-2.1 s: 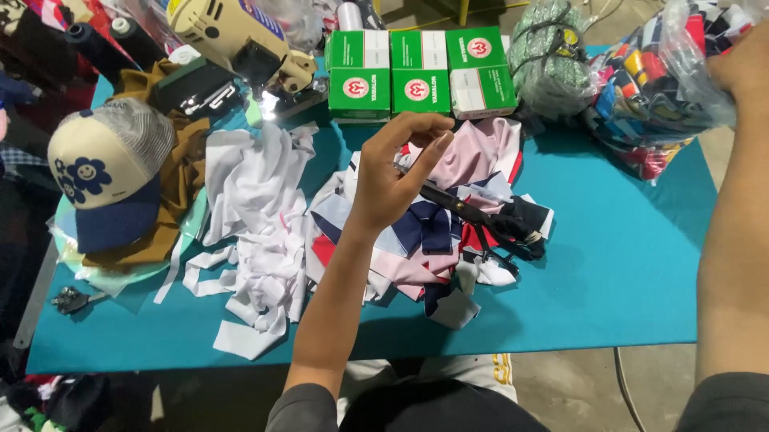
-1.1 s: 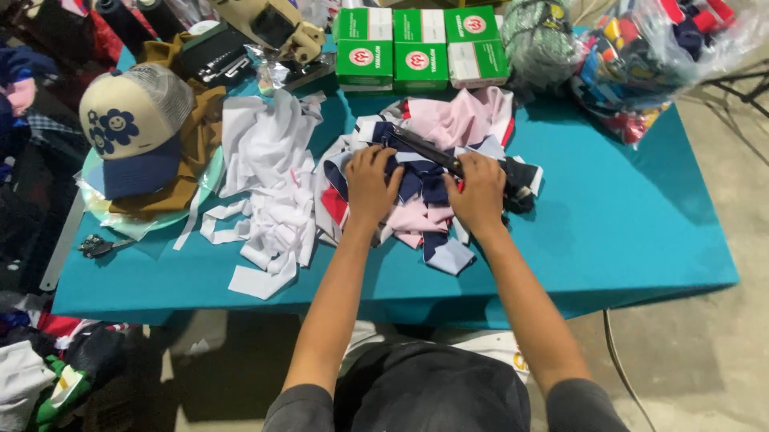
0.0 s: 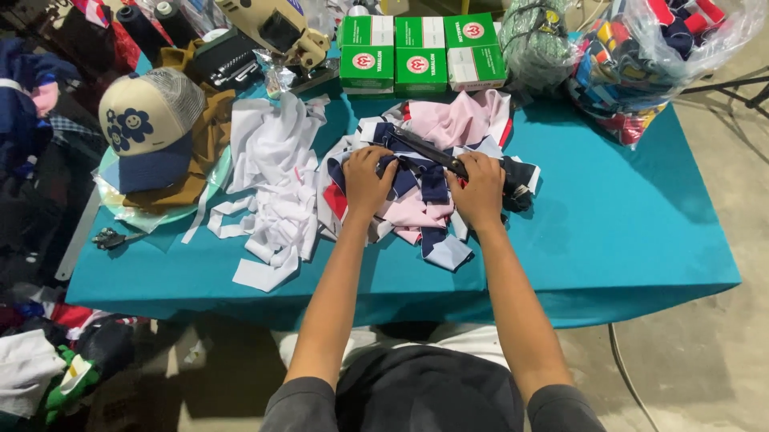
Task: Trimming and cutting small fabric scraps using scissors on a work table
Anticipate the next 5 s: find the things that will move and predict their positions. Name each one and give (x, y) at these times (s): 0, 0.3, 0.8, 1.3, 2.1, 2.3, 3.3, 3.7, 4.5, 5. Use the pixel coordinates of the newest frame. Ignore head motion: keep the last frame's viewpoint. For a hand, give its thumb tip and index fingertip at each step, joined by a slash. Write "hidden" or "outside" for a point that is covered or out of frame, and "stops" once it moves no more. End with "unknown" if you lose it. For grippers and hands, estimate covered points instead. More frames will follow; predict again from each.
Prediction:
navy and light blue fabric strip: (411, 174) (407, 176) (409, 170) (406, 168) (413, 150) (414, 149) (428, 158) (440, 151) (462, 122) (426, 135)
large black scissors: (457, 167) (454, 165) (453, 158) (459, 148) (470, 105) stops
left hand: (395, 161)/(392, 155) (394, 161)/(390, 156) (392, 160)/(390, 156) (389, 151)/(389, 152) (395, 132)/(396, 145) (401, 119)/(406, 129) (416, 145)/(422, 137) (412, 140)/(412, 136) (364, 131)/(362, 129) (329, 129)/(324, 124)
right hand: (449, 171)/(457, 159) (449, 171)/(457, 159) (459, 168)/(459, 159) (453, 170)/(459, 158) (437, 165)/(448, 141) (430, 160)/(427, 142) (435, 144)/(435, 146) (465, 134)/(454, 137) (514, 125)/(503, 108) (540, 123)/(544, 106)

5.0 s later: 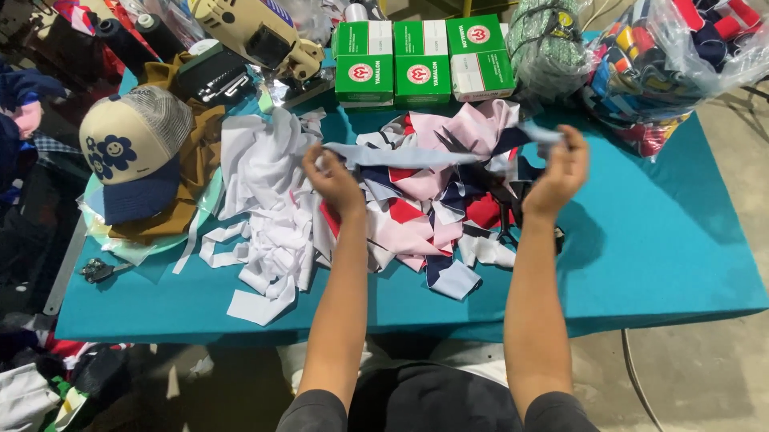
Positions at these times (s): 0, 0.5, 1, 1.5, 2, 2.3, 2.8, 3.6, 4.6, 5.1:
navy and light blue fabric strip: (433, 157) (431, 173) (450, 168) (461, 152) (440, 168) (435, 170) (418, 168) (435, 189) (444, 180) (439, 184)
left hand: (327, 153)/(322, 147) (431, 170)/(416, 135) (448, 181)/(437, 154) (335, 143)/(315, 139) (422, 172)/(427, 149) (420, 171)/(421, 151) (406, 160)/(414, 153) (424, 174)/(432, 171) (435, 174)/(438, 169) (424, 165)/(435, 167)
right hand: (558, 144)/(562, 125) (440, 182)/(433, 166) (480, 159)/(476, 153) (583, 151)/(576, 152) (459, 171)/(452, 161) (457, 167)/(445, 164) (433, 181)/(427, 164) (445, 175)/(445, 165) (455, 169)/(454, 157) (453, 179)/(445, 177)

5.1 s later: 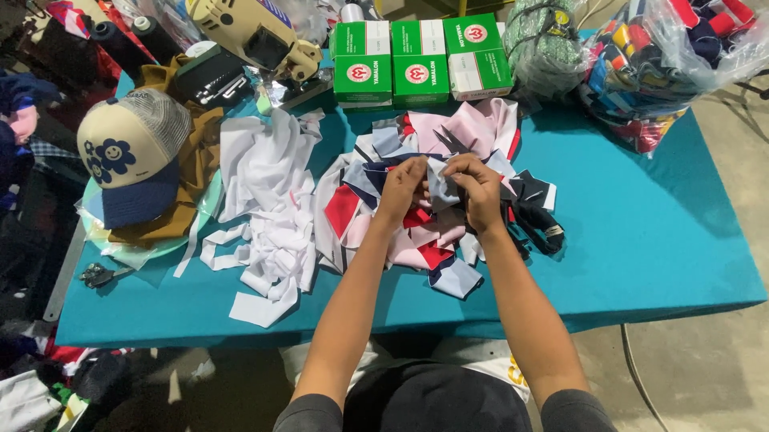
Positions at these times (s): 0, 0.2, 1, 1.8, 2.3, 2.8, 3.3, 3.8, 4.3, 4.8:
left hand: (423, 163)/(434, 165) (435, 171)/(436, 170) (432, 168)/(435, 164) (435, 168)/(436, 166) (428, 165)/(434, 166) (435, 173)/(437, 168) (435, 171)/(437, 168) (433, 176)/(439, 168) (423, 173)/(439, 166) (435, 175)/(436, 166)
right hand: (453, 176)/(444, 175) (451, 177)/(444, 175) (443, 169)/(440, 166) (442, 164)/(443, 175) (446, 164)/(445, 171) (445, 165)/(443, 170) (441, 171)/(439, 166) (449, 172)/(442, 164) (451, 170)/(446, 169) (444, 172)/(443, 161)

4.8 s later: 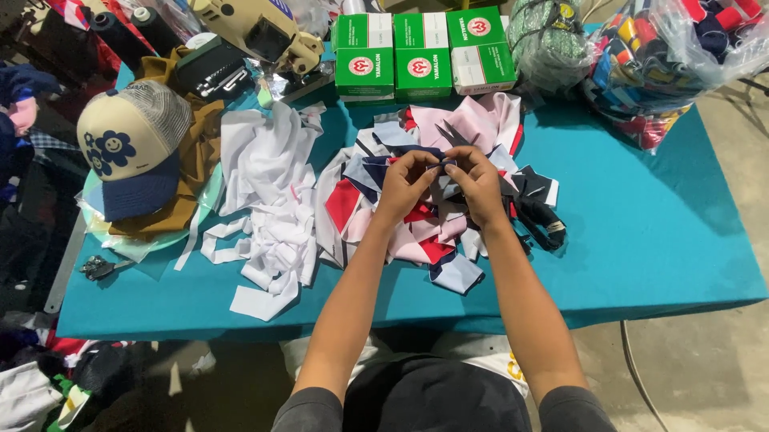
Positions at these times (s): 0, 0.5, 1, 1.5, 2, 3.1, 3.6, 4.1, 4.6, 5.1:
navy and light blue fabric strip: (442, 173) (441, 174) (442, 172) (443, 173) (440, 171) (439, 168) (441, 173) (444, 169) (433, 147) (463, 170)
left hand: (437, 170)/(438, 161) (433, 162)/(436, 159) (437, 172)/(442, 161) (432, 174)/(442, 166) (439, 164)/(440, 157) (435, 179)/(441, 159) (438, 169)/(442, 162) (404, 161)/(412, 149) (346, 142)/(333, 97) (381, 127)/(375, 107)
right hand: (446, 167)/(446, 155) (445, 163)/(443, 160) (450, 161)/(449, 157) (450, 168)/(447, 160) (445, 167)/(447, 158) (447, 168)/(448, 161) (447, 184)/(443, 178) (495, 156)/(496, 148) (543, 138)/(544, 139) (544, 138)/(554, 136)

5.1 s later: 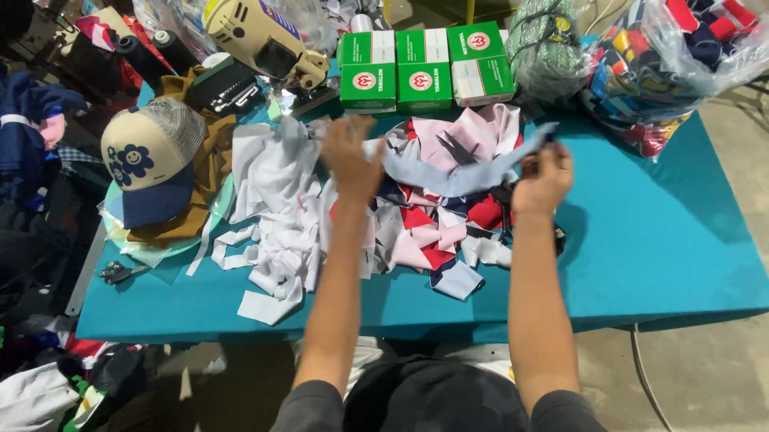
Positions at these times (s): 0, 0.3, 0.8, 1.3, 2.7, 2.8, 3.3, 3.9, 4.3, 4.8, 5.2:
navy and light blue fabric strip: (463, 179) (433, 169) (441, 174) (442, 178) (444, 182) (444, 179) (443, 175) (457, 177) (435, 164) (454, 170) (453, 176)
left hand: (381, 138)/(375, 119) (447, 174)/(446, 160) (439, 172)/(442, 171) (440, 179)/(444, 170) (438, 174)/(439, 169) (436, 173)/(438, 168) (445, 182)/(439, 158) (447, 193)/(437, 191) (321, 155)/(309, 151) (453, 178)/(446, 151) (447, 185)/(445, 157)
right hand: (541, 147)/(551, 145) (450, 171)/(450, 163) (451, 171)/(451, 167) (452, 178)/(452, 168) (446, 181)/(447, 171) (444, 180)/(445, 171) (449, 175)/(450, 171) (504, 152)/(502, 150) (562, 149)/(562, 149) (464, 170)/(463, 164) (457, 172)/(456, 166)

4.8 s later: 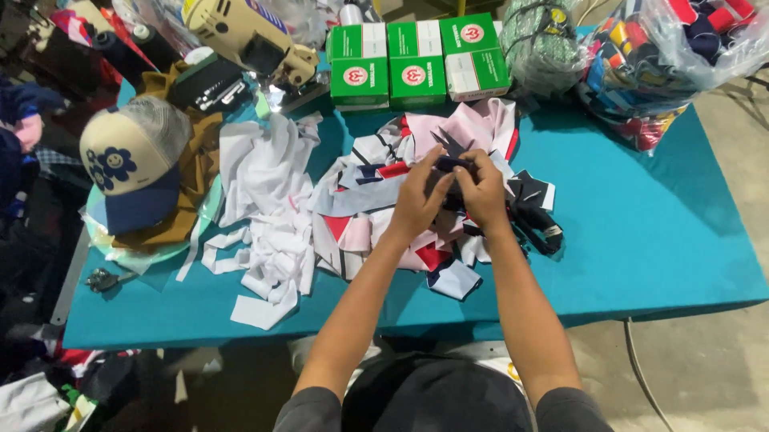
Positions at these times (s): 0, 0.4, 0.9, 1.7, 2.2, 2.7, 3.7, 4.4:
navy and light blue fabric strip: (449, 168) (449, 174) (446, 175) (443, 178) stops
left hand: (448, 177)/(440, 149) (442, 184)/(440, 155) (434, 179)/(436, 172) (426, 177)/(432, 168) (434, 182)/(435, 170) (434, 181)/(435, 170) (427, 177)/(436, 169) (438, 186)/(436, 171)
right hand: (459, 168)/(458, 162) (453, 170)/(451, 164) (449, 173)/(447, 167) (442, 178)/(439, 170) (443, 178)/(442, 170) (440, 175)/(438, 174) (441, 182)/(439, 174) (440, 178)/(447, 163)

